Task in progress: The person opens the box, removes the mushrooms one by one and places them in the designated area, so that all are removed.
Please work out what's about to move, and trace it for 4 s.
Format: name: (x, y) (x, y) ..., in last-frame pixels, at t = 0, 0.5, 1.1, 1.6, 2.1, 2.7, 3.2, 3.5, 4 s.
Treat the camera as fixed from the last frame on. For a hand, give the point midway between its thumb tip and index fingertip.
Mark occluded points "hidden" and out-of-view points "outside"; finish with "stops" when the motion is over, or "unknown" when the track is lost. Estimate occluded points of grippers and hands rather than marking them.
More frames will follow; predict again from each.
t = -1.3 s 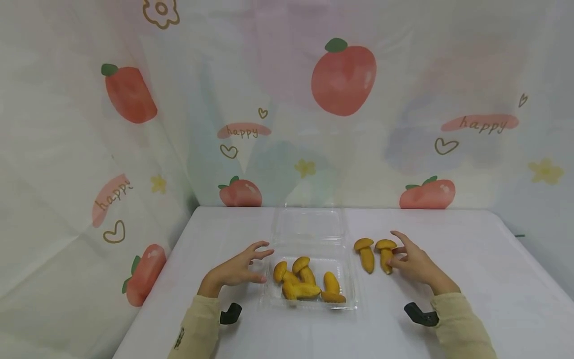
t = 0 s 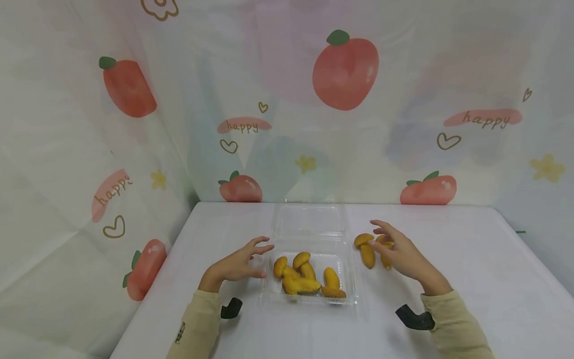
yellow toy mushroom: (300, 285) (300, 285) (300, 285) (300, 285) (298, 284) (301, 286) (306, 271) (312, 267) (325, 263)
right hand: (378, 233) (346, 245) (324, 260) (306, 276) (305, 278) (311, 275) (316, 262) (322, 258) (332, 253)

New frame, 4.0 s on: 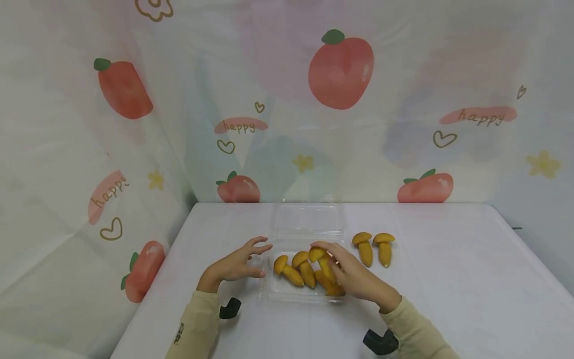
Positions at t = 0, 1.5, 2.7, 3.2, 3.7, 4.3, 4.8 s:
yellow toy mushroom: (323, 262) (361, 241) (392, 236) (400, 238) (410, 245) (405, 250) (406, 251)
right hand: (330, 252) (368, 234) (398, 229) (407, 231) (417, 237) stops

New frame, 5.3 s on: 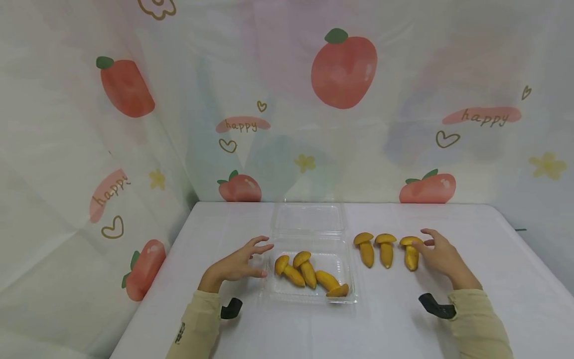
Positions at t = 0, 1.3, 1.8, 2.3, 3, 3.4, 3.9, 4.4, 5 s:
right hand: (426, 235) (386, 231) (372, 234) (355, 240) (332, 253) (319, 263) (310, 271) (309, 270) (313, 264)

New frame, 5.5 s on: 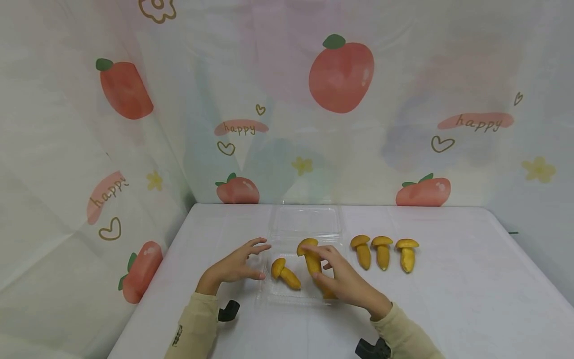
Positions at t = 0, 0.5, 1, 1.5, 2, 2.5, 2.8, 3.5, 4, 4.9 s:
yellow toy mushroom: (311, 256) (329, 253) (350, 245) (364, 245) (382, 240) (397, 239) (406, 240) (429, 244) (435, 253) (431, 256)
right hand: (317, 259) (334, 257) (355, 248) (372, 243) (388, 239) (401, 238) (411, 238) (433, 240) (443, 248) (438, 251)

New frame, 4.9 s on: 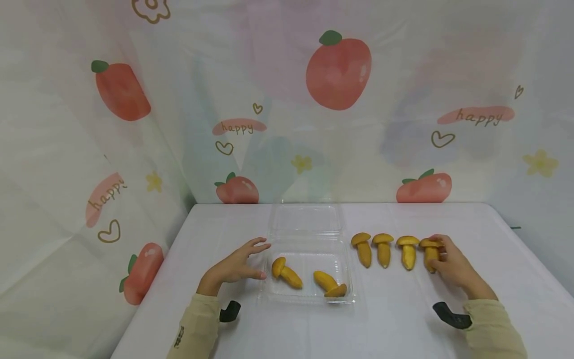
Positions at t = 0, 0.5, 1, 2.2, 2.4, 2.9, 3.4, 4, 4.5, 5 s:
right hand: (439, 248) (441, 246) (453, 234) (391, 231) (378, 235) (338, 250) (307, 264) (293, 271) stops

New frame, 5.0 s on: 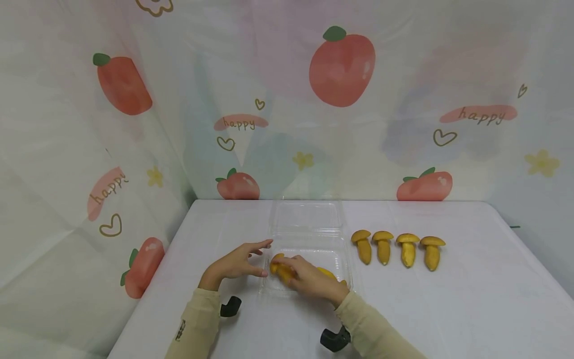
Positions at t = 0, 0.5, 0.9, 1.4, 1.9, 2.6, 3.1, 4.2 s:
yellow toy mushroom: (283, 269) (290, 263) (296, 257) (305, 258) (320, 255) (351, 249) (377, 239) (419, 232)
right hand: (292, 271) (296, 264) (303, 259) (312, 259) (326, 257) (354, 251) (382, 241) (426, 229)

